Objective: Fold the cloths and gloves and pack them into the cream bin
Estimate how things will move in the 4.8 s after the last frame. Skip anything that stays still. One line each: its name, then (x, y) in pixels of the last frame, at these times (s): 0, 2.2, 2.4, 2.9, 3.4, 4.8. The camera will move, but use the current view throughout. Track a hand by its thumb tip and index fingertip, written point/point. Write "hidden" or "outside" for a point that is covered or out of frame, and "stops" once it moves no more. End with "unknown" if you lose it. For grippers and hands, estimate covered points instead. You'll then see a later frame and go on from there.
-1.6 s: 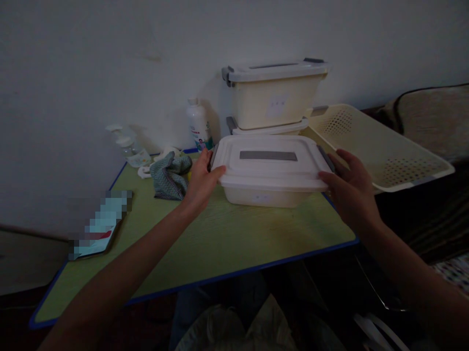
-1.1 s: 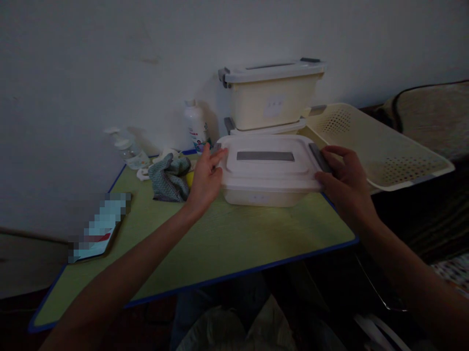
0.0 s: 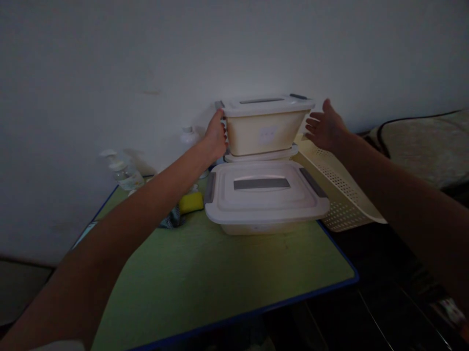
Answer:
cream bin with latched white lid: (264, 203) (264, 219) (264, 218) (279, 215) (295, 120) (265, 130)
cream bin with paper label: (265, 132) (273, 178) (273, 177) (299, 143) outside (272, 70)
white lid with gray handle: (265, 103) (276, 134) (276, 133) (320, 75) hidden hidden
left hand: (220, 106)/(234, 118) (206, 178)/(220, 173) (210, 179)/(221, 176) (210, 156)/(223, 156) (203, 36)/(232, 56) (227, 101)/(228, 105)
right hand: (326, 97)/(303, 111) (318, 186)/(301, 176) (313, 189)/(306, 177) (353, 174)/(346, 163) (371, 61)/(362, 40) (300, 97)/(299, 96)

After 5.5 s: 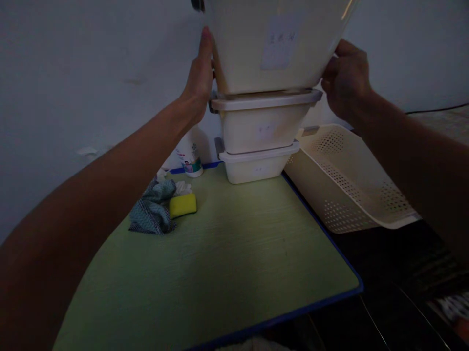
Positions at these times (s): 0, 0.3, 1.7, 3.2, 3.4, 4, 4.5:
cream bin with paper label: (277, 41) (292, 4) (268, 224) (267, 229) (268, 229) (263, 229) (264, 230)
left hand: (204, 29)/(231, 34) outside (209, 211)/(219, 197) (219, 184)/(209, 162) (216, 184)/(209, 162) stops

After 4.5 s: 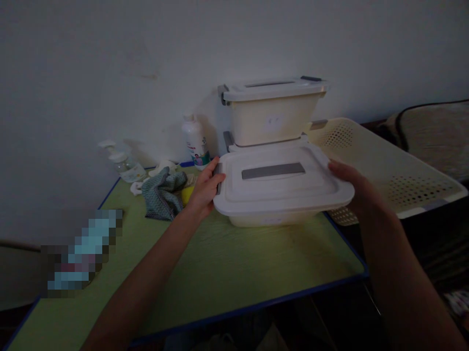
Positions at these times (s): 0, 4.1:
cream bin with paper label: (273, 218) (274, 193)
white lid with gray handle: (277, 175) (280, 79)
left hand: (224, 175)/(219, 155) (225, 78)/(228, 87)

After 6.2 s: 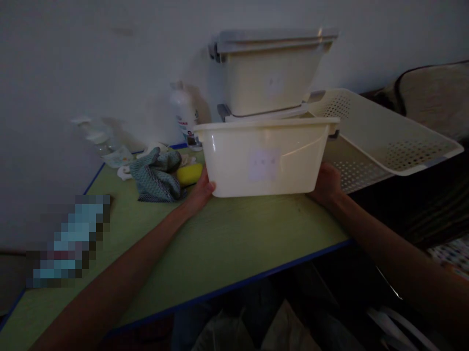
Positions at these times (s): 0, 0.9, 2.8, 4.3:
cream bin with paper label: (265, 158) (264, 153) (279, 170) (286, 162)
left hand: (211, 181)/(221, 158) (208, 179)/(222, 161) (229, 211)/(192, 151) (172, 197)/(167, 180)
right hand: (310, 162)/(302, 155) (309, 163)/(302, 154) (363, 142)/(333, 136) (178, 223)/(166, 228)

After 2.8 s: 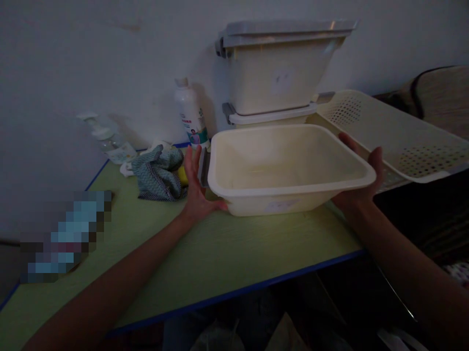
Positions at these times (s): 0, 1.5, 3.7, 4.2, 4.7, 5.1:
cream bin with paper label: (284, 172) (295, 162) stops
blue-gray woven cloth: (159, 174) (147, 170) (174, 196) (173, 187) (159, 199) (162, 215)
left hand: (229, 212)/(193, 148) (172, 196)/(168, 178) unknown
right hand: (377, 143)/(344, 136) (175, 222)/(162, 227) (193, 209)/(186, 187) (193, 211)/(184, 185) (191, 206)/(179, 190) (175, 233)/(181, 238)

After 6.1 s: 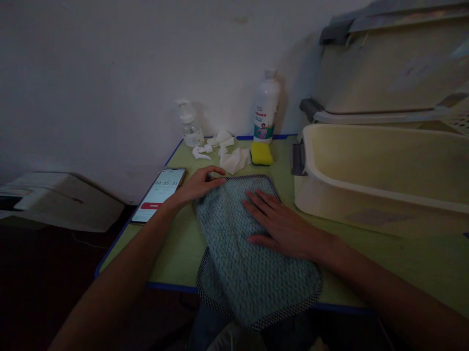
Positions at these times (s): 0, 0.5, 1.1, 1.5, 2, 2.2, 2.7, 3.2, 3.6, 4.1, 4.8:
blue-gray woven cloth: (251, 249) (244, 242) (244, 238) (240, 234) (242, 233) (241, 232) (243, 238) (241, 277) (236, 246) (237, 237) (238, 235)
left hand: (227, 180)/(227, 177) (200, 174)/(196, 152) (243, 208)/(232, 183) (241, 202)/(235, 178) (231, 207)/(237, 186) (222, 222)/(233, 201) (175, 278)/(215, 262) (148, 346)/(189, 319) (188, 225)/(188, 232) (197, 206)/(197, 208) (193, 205)/(198, 195)
right hand: (246, 241)/(243, 203) (253, 237)/(251, 199) (252, 213)/(259, 189) (236, 235)/(241, 199) (264, 246)/(258, 212) (280, 272)/(265, 224) (310, 292)/(280, 262) (338, 332)/(319, 337) (277, 218)/(284, 231) (276, 208)/(276, 212) (284, 209)/(273, 205)

